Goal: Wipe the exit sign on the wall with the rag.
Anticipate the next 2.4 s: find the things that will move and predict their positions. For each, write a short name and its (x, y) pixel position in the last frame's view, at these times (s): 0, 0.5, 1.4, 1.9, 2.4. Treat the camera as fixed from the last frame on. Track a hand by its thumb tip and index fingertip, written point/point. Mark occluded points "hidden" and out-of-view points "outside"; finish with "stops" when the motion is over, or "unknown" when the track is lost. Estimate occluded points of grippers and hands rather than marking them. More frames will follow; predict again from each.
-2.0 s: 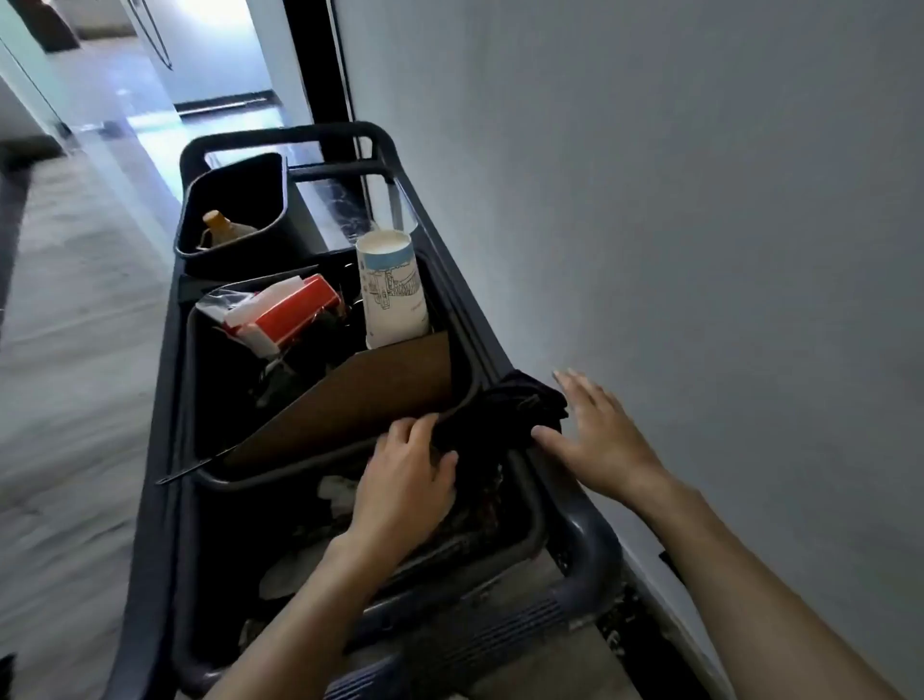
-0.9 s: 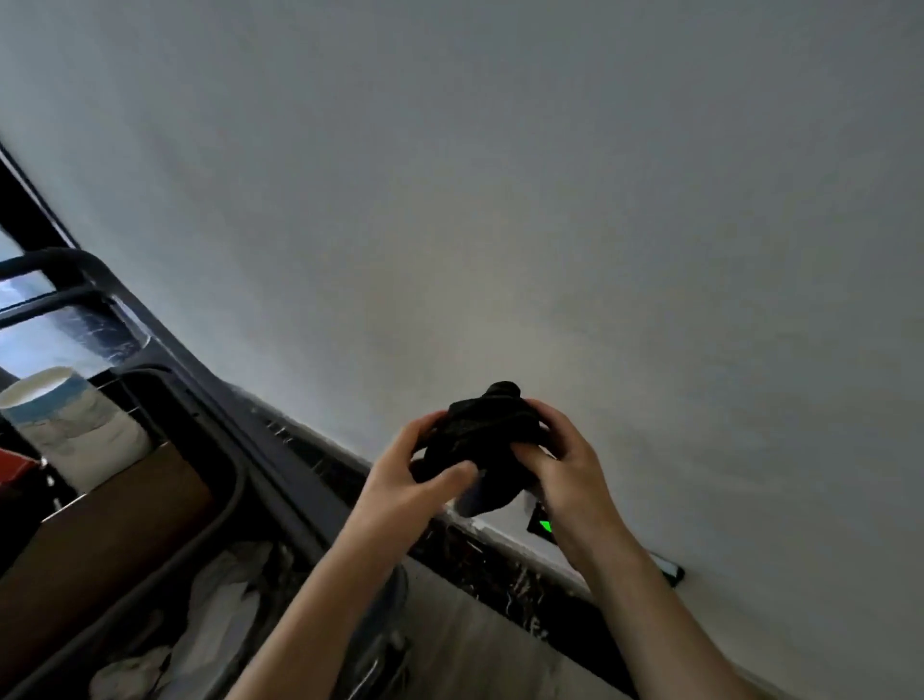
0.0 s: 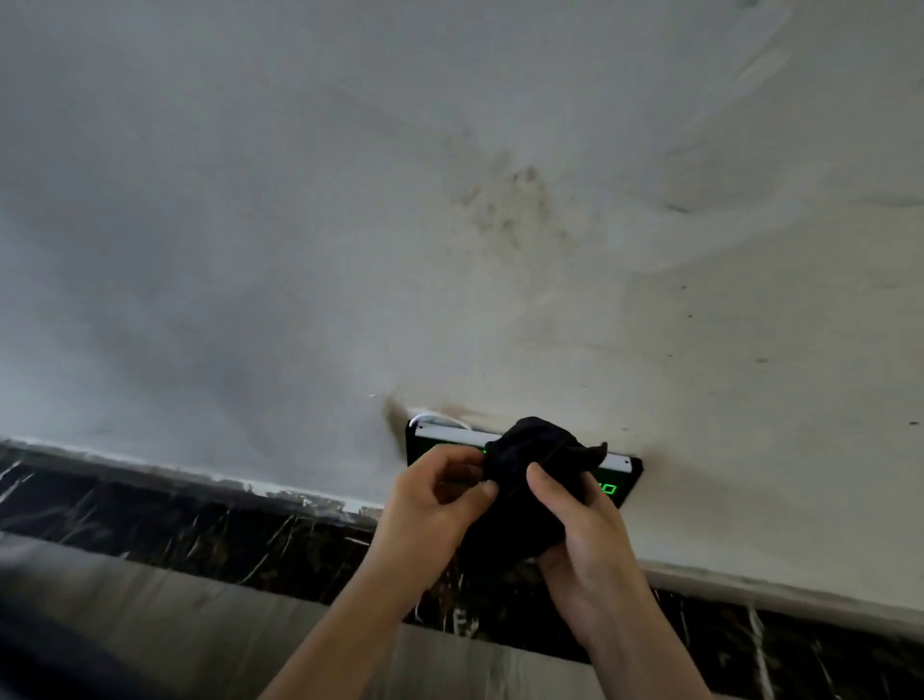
black cloth rag: (528, 483) (543, 481) (445, 437) (558, 453) (597, 461)
left hand: (490, 483)/(495, 461) (446, 304)/(456, 246) (457, 282)/(466, 225) stops
right hand: (527, 472)/(522, 450) (544, 467)/(555, 439) (443, 475)/(441, 427) (549, 495)/(554, 442) (575, 500)/(600, 458)

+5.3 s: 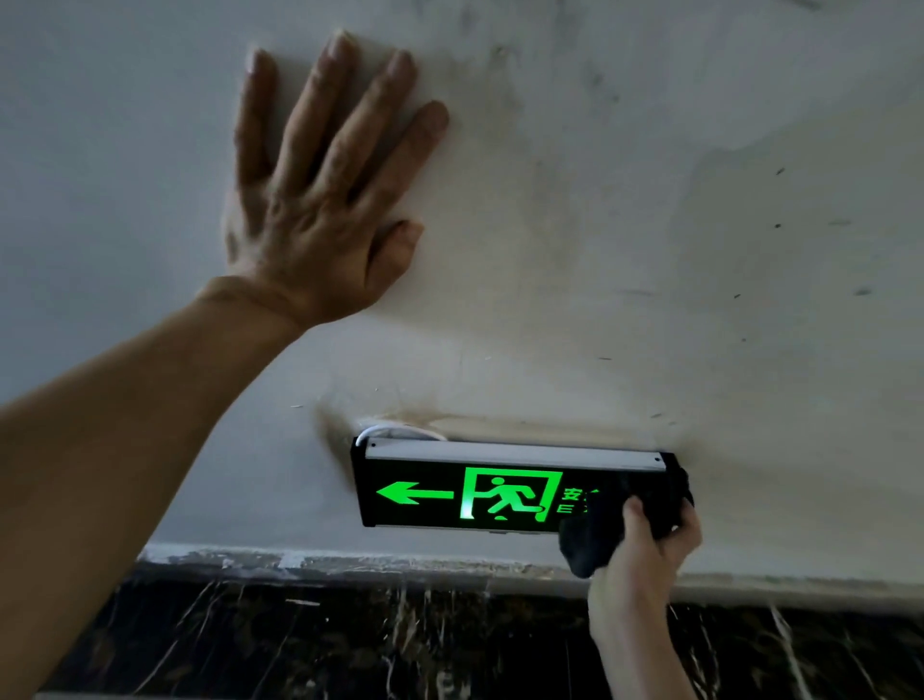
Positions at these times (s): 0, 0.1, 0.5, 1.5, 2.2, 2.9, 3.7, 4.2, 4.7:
black cloth rag: (618, 515) (585, 492) (368, 477) (608, 551) (681, 529) (307, 549) (342, 481) (396, 578) (470, 630)
left hand: (413, 201)/(420, 86) (415, 202)/(422, 87) (420, 201)/(421, 92) (407, 202)/(415, 81) (473, 305)/(451, 170) (276, 536)/(313, 507) (352, 509)/(333, 465) (392, 589)/(398, 566) (458, 631)/(457, 579)
right hand: (611, 510)/(662, 500) (547, 488)/(591, 472) (338, 490)/(361, 457) (607, 531)/(647, 521) (678, 502)/(713, 447) (491, 246)/(488, 131) (491, 226)/(490, 122) (493, 223)/(491, 116) (530, 476)/(542, 352)

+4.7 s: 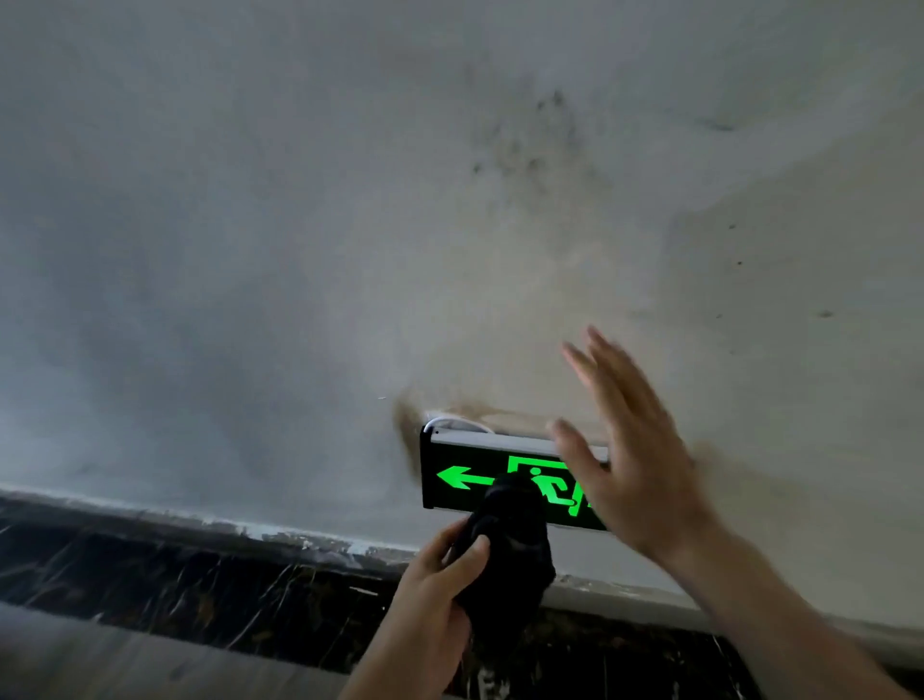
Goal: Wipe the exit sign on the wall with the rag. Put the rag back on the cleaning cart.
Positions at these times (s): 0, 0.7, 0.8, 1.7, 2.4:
black cloth rag: (507, 556) outside hidden hidden hidden
left hand: (497, 548)/(499, 524) outside unknown
right hand: (547, 419)/(557, 341) outside unknown

